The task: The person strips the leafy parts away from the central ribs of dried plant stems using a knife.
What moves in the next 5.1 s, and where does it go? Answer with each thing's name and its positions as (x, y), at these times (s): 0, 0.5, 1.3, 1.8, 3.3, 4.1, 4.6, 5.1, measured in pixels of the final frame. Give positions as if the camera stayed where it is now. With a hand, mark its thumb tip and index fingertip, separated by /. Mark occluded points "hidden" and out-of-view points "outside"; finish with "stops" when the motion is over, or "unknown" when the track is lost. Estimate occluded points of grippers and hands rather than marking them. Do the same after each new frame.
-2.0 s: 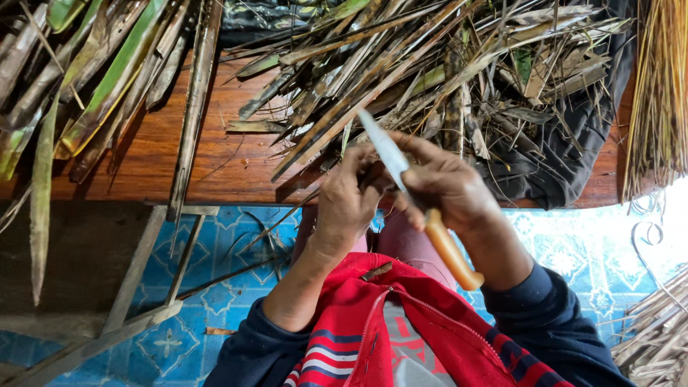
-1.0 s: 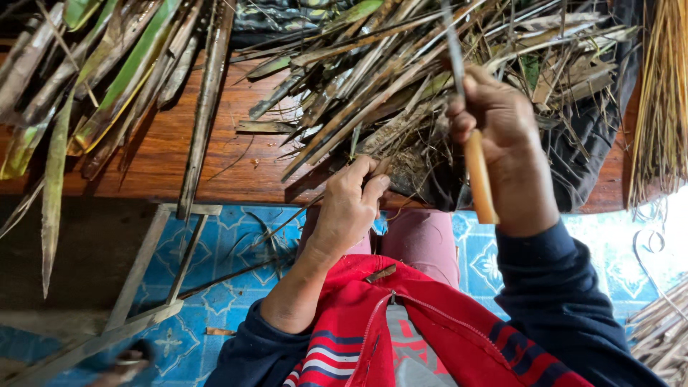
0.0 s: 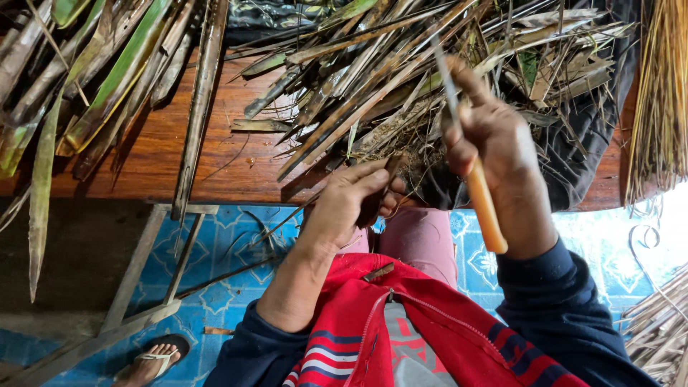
knife with orange handle: (464, 148) (460, 153) (480, 143) (434, 186) (434, 167) (420, 193) (449, 172) (473, 133)
thin dried leaf stem: (311, 201) (310, 201) (310, 201) (310, 200) (301, 208) (295, 212) (295, 213) (300, 209)
left hand: (386, 174)/(402, 159) (374, 170)/(386, 163) (377, 184)/(384, 182) (374, 186)/(379, 194) (363, 175)/(372, 177) (369, 173)/(375, 173) (369, 178)/(375, 177) (370, 187)/(378, 188)
right hand: (456, 121)/(441, 68) (452, 130)/(435, 105) (468, 115)/(453, 75) (426, 161)/(402, 141) (429, 134)/(415, 103) (409, 164)/(388, 136) (435, 140)/(410, 109) (458, 108)/(443, 82)

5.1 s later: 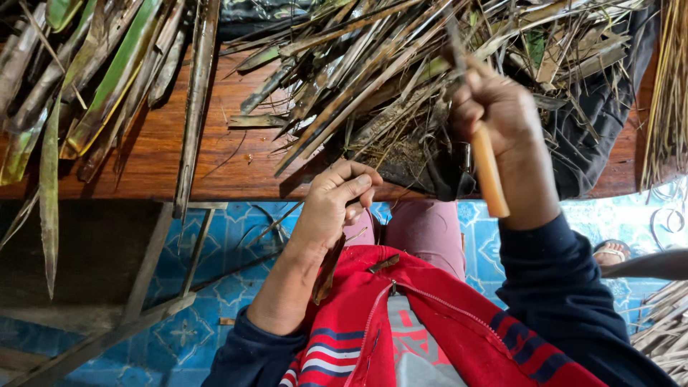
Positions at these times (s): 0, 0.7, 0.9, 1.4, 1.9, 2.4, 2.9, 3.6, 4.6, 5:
knife with orange handle: (474, 120) (474, 139) (439, 165) (442, 151) (456, 156) (433, 171) (433, 187) (473, 140) (459, 169) (417, 199)
thin dried leaf stem: (299, 205) (291, 214) (298, 206) (311, 196) (300, 205) (304, 199) (299, 206) stops
left hand: (369, 180)/(377, 181) (351, 199)/(359, 199) (365, 181)/(372, 169) (376, 162)/(381, 163) (363, 163)/(373, 161) (374, 163)/(384, 161) (362, 165)/(368, 160) (360, 177)/(367, 177) (357, 175)/(367, 177) (358, 181)/(368, 185)
right hand: (458, 95)/(441, 68) (464, 107)/(454, 72) (431, 134)/(425, 96) (436, 117)/(426, 86) (450, 105)/(439, 112) (423, 139)/(411, 105) (422, 154)/(408, 115) (466, 102)/(455, 73) (449, 135)/(425, 114) (403, 169)/(389, 142)

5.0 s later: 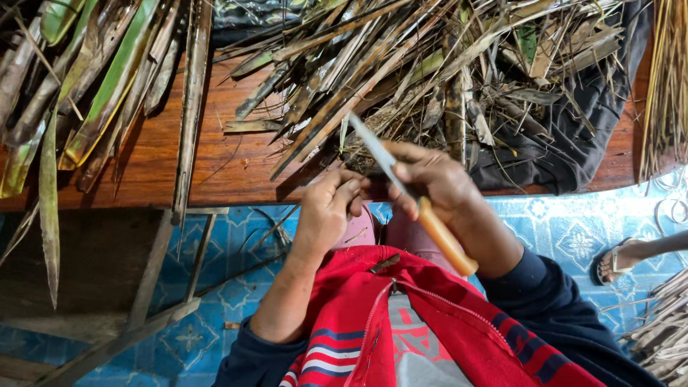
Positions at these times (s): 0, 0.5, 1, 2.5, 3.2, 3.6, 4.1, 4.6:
knife with orange handle: (414, 199) (443, 162) (448, 159) (422, 178) (457, 136) (416, 194) (418, 191) (434, 163)
thin dried leaf stem: (295, 211) (282, 223) (271, 232) (305, 202) (285, 219) (302, 204) (307, 197) (306, 197)
left hand: (355, 183)/(365, 186) (350, 182)/(345, 178) (336, 196)/(333, 196) (370, 166)/(375, 165) (349, 162)/(352, 159) (371, 137)/(372, 135) (372, 141)/(376, 140) (383, 152)/(383, 149)
right hand: (399, 170)/(384, 143) (433, 128)/(422, 94) (439, 128)/(428, 93) (408, 147)/(396, 115) (448, 92)/(426, 71) (400, 166)/(388, 127) (400, 165)/(391, 123) (420, 131)/(406, 101)

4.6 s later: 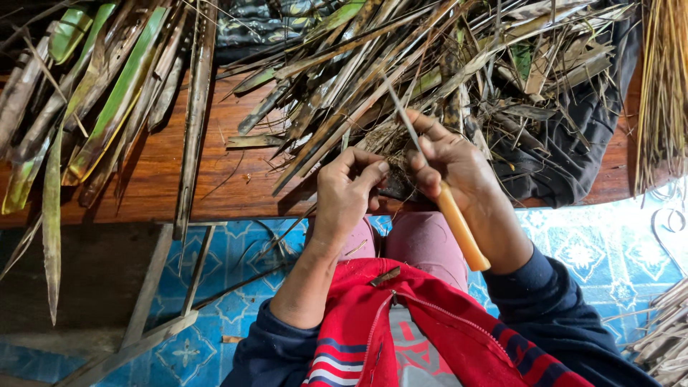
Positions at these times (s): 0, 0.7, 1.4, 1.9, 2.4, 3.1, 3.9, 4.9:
knife with orange handle: (434, 177) (514, 108) (433, 203) (424, 213) (485, 127) (416, 208) (411, 230) (451, 158)
thin dried leaf stem: (308, 212) (347, 180) (304, 223) (308, 218) (294, 231) (297, 229) (286, 242) (298, 234)
left hand: (384, 167)/(384, 164) (345, 186)/(347, 186) (374, 152)/(373, 154) (377, 162)/(383, 166) (365, 199)/(368, 206) (368, 191)/(373, 192) (356, 189)/(363, 186) (368, 203)/(375, 205)
right hand: (420, 147)/(406, 117) (508, 81)/(497, 50) (425, 174)/(418, 143) (409, 183)/(395, 146) (480, 91)/(477, 55) (401, 183)/(382, 157) (394, 206)/(371, 162) (442, 124)/(425, 93)

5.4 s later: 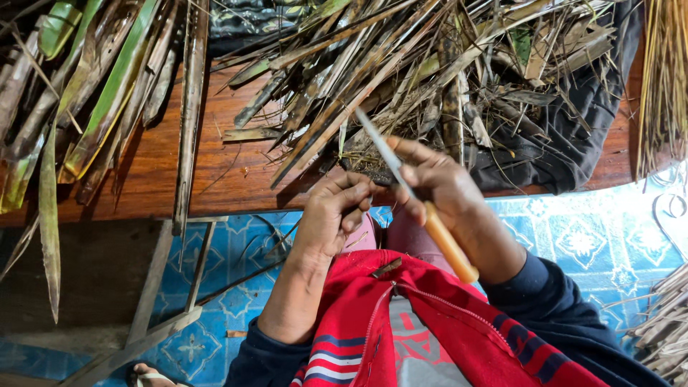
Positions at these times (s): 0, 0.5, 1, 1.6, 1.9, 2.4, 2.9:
knife with orange handle: (418, 198) (459, 123) (428, 176) (431, 160) (438, 140) (451, 113) (492, 87)
thin dried leaf stem: (297, 225) (287, 232) (287, 234) (292, 239) (295, 235) (287, 239) (284, 237)
left hand: (365, 185)/(371, 184) (360, 194)/(364, 194) (354, 187)/(362, 188) (363, 194)/(370, 195) (367, 198)/(372, 201) (360, 198)/(363, 201) (351, 189)/(354, 193)
right hand: (406, 170)/(389, 138) (457, 87)/(447, 57) (418, 138)/(404, 103) (425, 124)/(412, 87) (433, 108)/(424, 72) (444, 74)/(434, 45) (497, 38)/(474, 23)

